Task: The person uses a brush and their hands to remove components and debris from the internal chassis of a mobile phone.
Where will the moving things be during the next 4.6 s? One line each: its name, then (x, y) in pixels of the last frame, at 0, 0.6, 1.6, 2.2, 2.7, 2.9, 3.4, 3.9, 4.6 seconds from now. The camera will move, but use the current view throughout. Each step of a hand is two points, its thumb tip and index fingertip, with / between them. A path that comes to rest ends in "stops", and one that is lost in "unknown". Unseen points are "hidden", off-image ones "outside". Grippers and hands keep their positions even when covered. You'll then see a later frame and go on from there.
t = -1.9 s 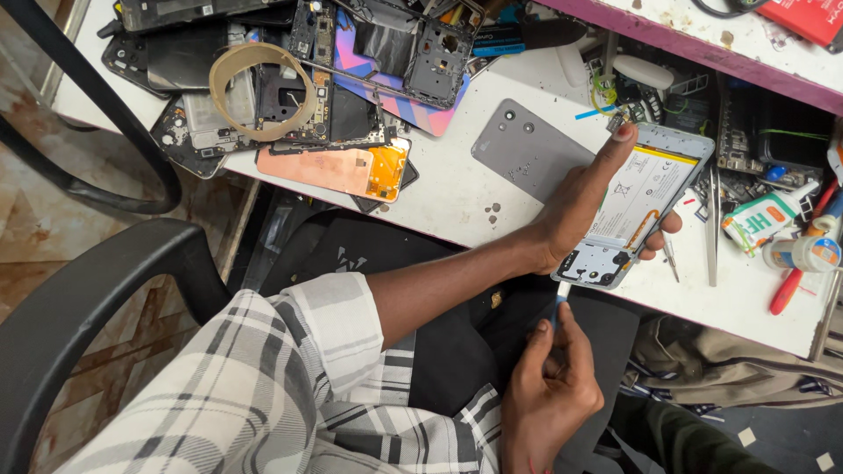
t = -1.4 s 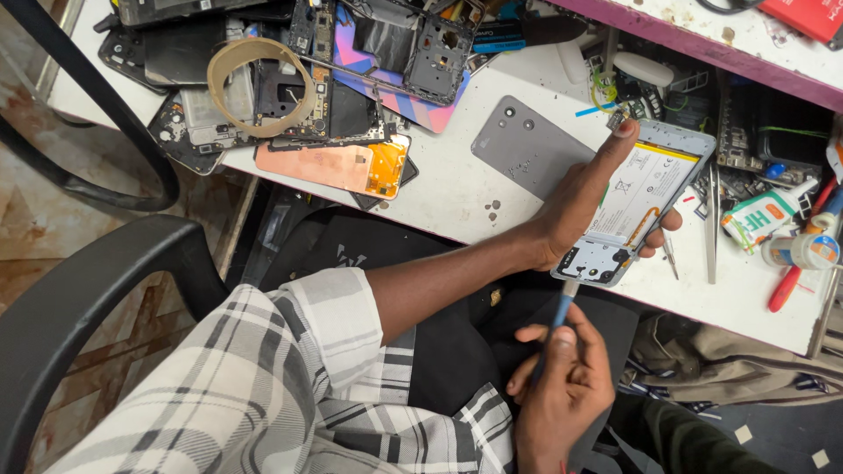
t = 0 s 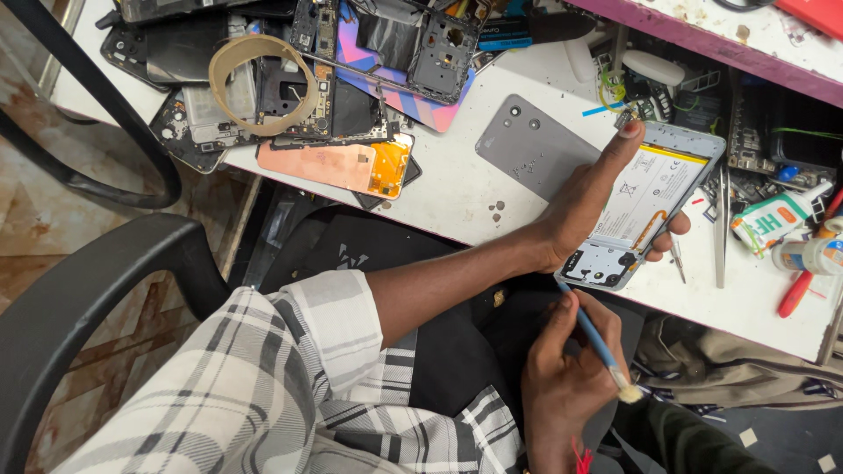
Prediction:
blue-handled brush: (597, 340) (617, 352) (615, 345) (600, 340) (600, 348) (613, 344) (600, 348) (594, 339) (675, 336)
right hand: (568, 296)/(573, 296) (592, 308)/(601, 305) (595, 299)/(597, 306) (573, 298)/(573, 302) (573, 300)/(581, 299) (582, 297)/(580, 301) (583, 301)/(588, 304) (567, 291)/(571, 296) (644, 306)/(631, 301)

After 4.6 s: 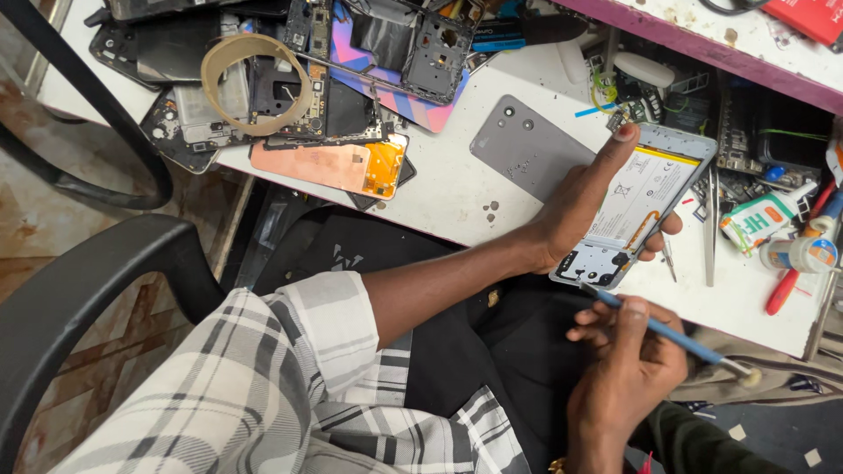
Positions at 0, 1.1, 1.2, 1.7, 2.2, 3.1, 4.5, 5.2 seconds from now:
blue-handled brush: (668, 333) (619, 334) (612, 338) (622, 337) (619, 339) (606, 341) (608, 344) (608, 329)
right hand: (638, 304)/(625, 299) (580, 290)/(576, 294) (579, 293)/(580, 297) (587, 292)/(583, 292) (587, 291)/(583, 293) (588, 296)/(586, 293) (586, 301)/(588, 305) (576, 288)/(579, 295)

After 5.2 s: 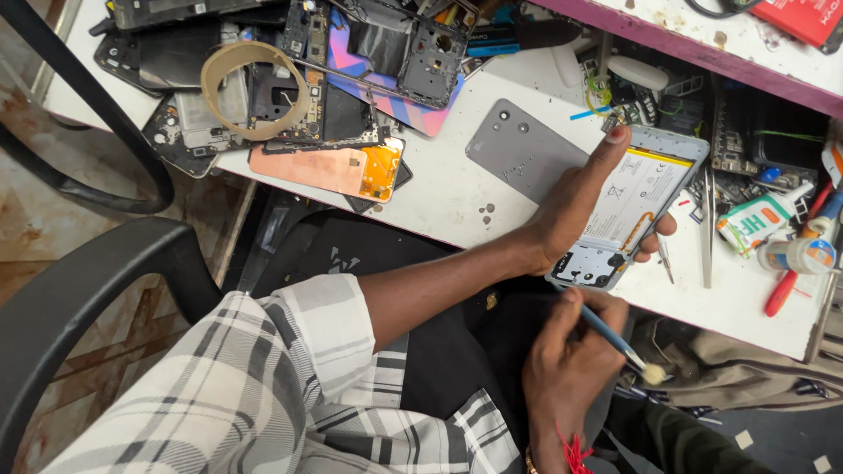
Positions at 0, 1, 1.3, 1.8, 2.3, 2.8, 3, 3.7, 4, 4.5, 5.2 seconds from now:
blue-handled brush: (607, 332) (624, 278) (639, 301) (629, 280) (651, 340) (625, 337) (619, 337) (621, 350) (648, 352) (640, 360) (631, 345)
right hand: (575, 291)/(578, 298) (580, 274)/(591, 281) (598, 282)/(603, 296) (580, 277)/(589, 285) (619, 301)/(605, 305) (594, 293)/(585, 291) (586, 292)/(579, 292) (588, 302)/(585, 301) (622, 307)/(617, 307) (617, 310)/(618, 312) (599, 304)/(600, 306)

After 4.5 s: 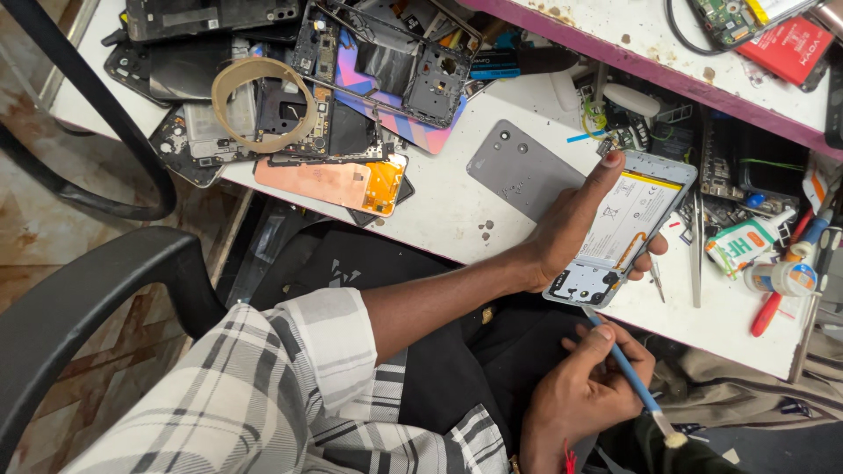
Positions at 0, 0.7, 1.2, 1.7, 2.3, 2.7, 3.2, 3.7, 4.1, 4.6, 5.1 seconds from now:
blue-handled brush: (631, 375) (622, 361) (673, 355) (688, 342) (720, 320) (740, 282) (773, 250) (749, 268) (756, 254) (754, 236) (760, 233)
left hand: (608, 155)/(666, 204) (607, 153)/(665, 205) (609, 156)/(664, 205) (609, 156)/(664, 208) (616, 163)/(653, 207) (610, 165)/(642, 209) (612, 163)/(660, 220) (616, 168)/(655, 225) (619, 171)/(640, 216) (604, 167)/(637, 209) (603, 164)/(648, 210)
right hand: (608, 326)/(610, 328) (591, 320)/(591, 322) (638, 312)/(633, 318) (648, 298)/(643, 304) (676, 276)/(669, 275) (693, 238)/(682, 246) (724, 216)/(714, 223) (708, 235)/(700, 238) (713, 225)/(705, 231) (708, 212)/(704, 222) (724, 206)/(716, 206)

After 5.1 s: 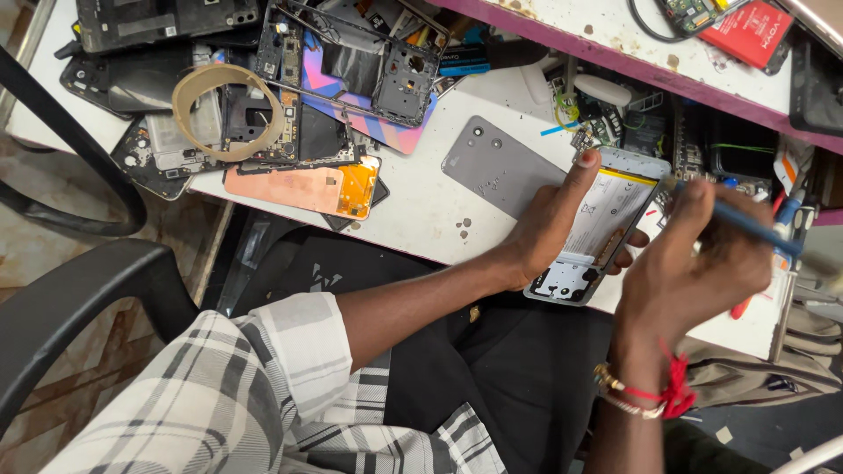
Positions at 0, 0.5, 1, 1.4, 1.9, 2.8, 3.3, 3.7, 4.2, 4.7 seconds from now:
blue-handled brush: (738, 220) (738, 231) (691, 200) (712, 182) (730, 176) (714, 178) (701, 163) (713, 164) (697, 162) (727, 180)
left hand: (582, 156)/(629, 200) (584, 156)/(628, 205) (582, 164)/(601, 215) (581, 154)/(601, 208) (572, 157)/(601, 167) (578, 154)/(601, 163) (568, 153)/(619, 196) (575, 153)/(600, 162) (569, 155)/(610, 185) (572, 149)/(606, 154)
right hand: (702, 194)/(695, 194) (698, 203)/(694, 207) (645, 161)/(644, 166) (660, 148)/(663, 149) (658, 131)/(660, 137) (646, 139)/(644, 148) (627, 141)/(625, 147) (643, 130)/(642, 142) (625, 140)/(624, 149) (658, 143)/(664, 149)

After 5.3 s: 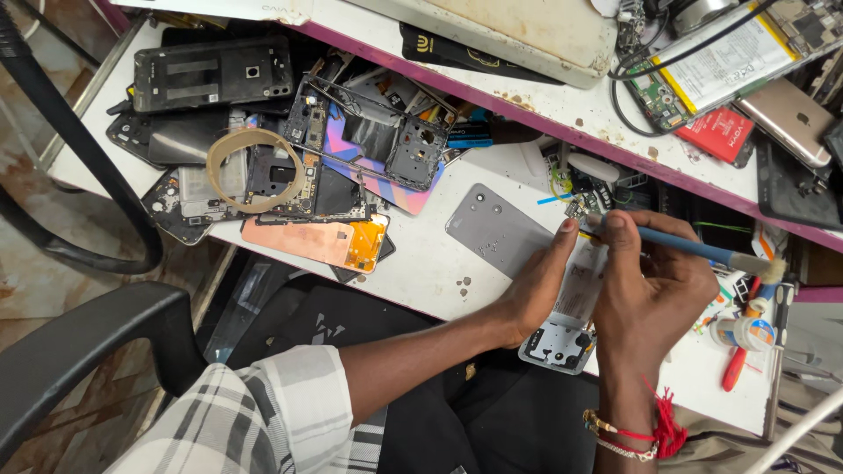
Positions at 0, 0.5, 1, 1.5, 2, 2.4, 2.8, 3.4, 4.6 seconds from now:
blue-handled brush: (681, 244) (683, 253) (684, 237) (664, 235) (662, 228) (664, 233) (656, 227) stops
left hand: (566, 219)/(600, 236) (572, 224)/(601, 264) (564, 219)/(600, 244) (555, 221)/(566, 238) (554, 220)/(581, 235) (557, 220)/(583, 236) (553, 218)/(582, 233) (556, 219)/(580, 236) (553, 218)/(576, 236)
right hand: (619, 213)/(624, 214) (622, 217)/(626, 219) (619, 214)/(620, 221) (607, 203)/(614, 213) (602, 207)/(602, 216) (610, 204)/(613, 214) (597, 204)/(597, 213) (603, 203)/(608, 206) (599, 199)/(604, 208)

